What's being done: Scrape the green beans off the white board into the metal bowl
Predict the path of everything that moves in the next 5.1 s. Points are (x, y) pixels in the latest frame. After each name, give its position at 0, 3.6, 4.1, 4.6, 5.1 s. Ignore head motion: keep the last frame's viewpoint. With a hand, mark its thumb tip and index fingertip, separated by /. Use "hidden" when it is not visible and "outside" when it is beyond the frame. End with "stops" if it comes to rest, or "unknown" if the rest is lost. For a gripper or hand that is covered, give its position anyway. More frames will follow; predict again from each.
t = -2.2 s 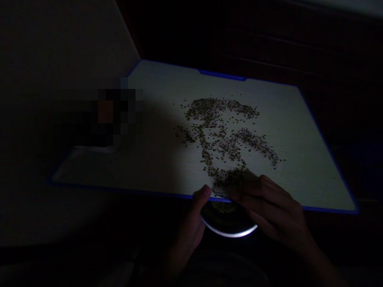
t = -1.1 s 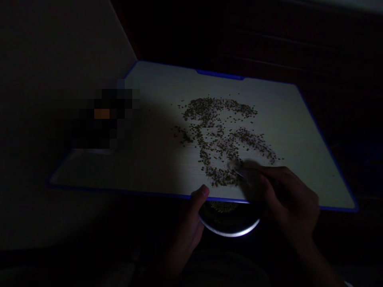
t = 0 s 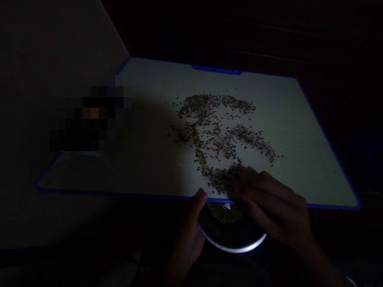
small clear plastic scraper: (235, 194) (262, 169) (268, 168) (260, 172) (260, 171)
right hand: (246, 198)/(235, 195) (281, 176)/(275, 172) (281, 173)/(276, 171) (276, 178)/(269, 176) (274, 176)/(267, 173)

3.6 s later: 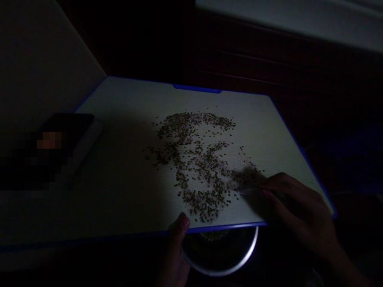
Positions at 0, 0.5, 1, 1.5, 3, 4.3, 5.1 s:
small clear plastic scraper: (245, 189) (252, 187) (244, 193) (244, 192) (236, 198) (234, 213) (235, 204)
right hand: (264, 195)/(258, 192) (264, 191)/(259, 190) (259, 198)/(253, 196) (257, 196)/(251, 194) (250, 200)/(244, 199) (251, 218)/(242, 220) (248, 207)/(237, 204)

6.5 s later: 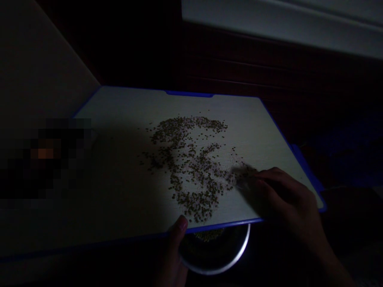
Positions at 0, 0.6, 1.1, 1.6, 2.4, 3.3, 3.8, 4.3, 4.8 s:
small clear plastic scraper: (242, 177) (237, 185) (240, 178) (235, 192) (236, 192) (233, 196) (229, 195) (230, 198) (232, 203)
right hand: (255, 185)/(250, 182) (249, 189)/(243, 186) (251, 186)/(245, 183) (248, 197)/(240, 191) (249, 197)/(243, 193) (249, 201)/(243, 197) (244, 203)/(236, 201) (249, 205)/(242, 206) (248, 209)/(241, 206)

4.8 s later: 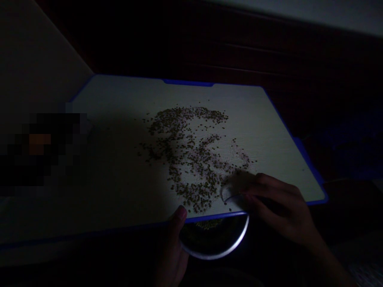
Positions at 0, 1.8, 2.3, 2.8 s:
small clear plastic scraper: (232, 194) (240, 173) (236, 178) (237, 177)
right hand: (247, 200)/(240, 197) (251, 182)/(245, 177) (248, 185)/(242, 181) (247, 184)/(241, 180)

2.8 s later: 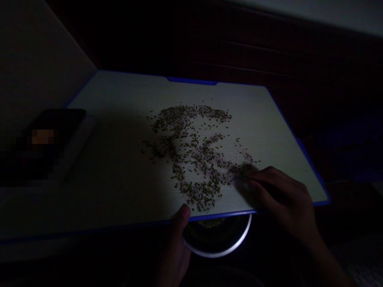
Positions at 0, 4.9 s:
small clear plastic scraper: (241, 177) (224, 204)
right hand: (251, 184)/(245, 180) (234, 205)/(228, 204)

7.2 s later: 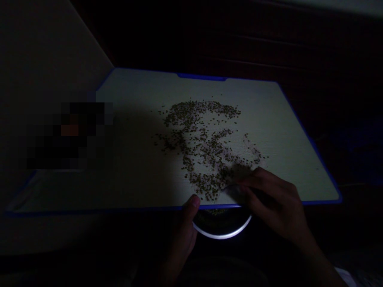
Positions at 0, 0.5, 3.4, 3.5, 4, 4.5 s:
small clear plastic scraper: (230, 186) (228, 190) (228, 189) (228, 192) (230, 189) (229, 197)
right hand: (242, 191)/(237, 189) (241, 194)/(235, 193) (248, 192)/(236, 194) (248, 195)/(236, 195) (247, 194)/(240, 192) (245, 198)/(235, 199)

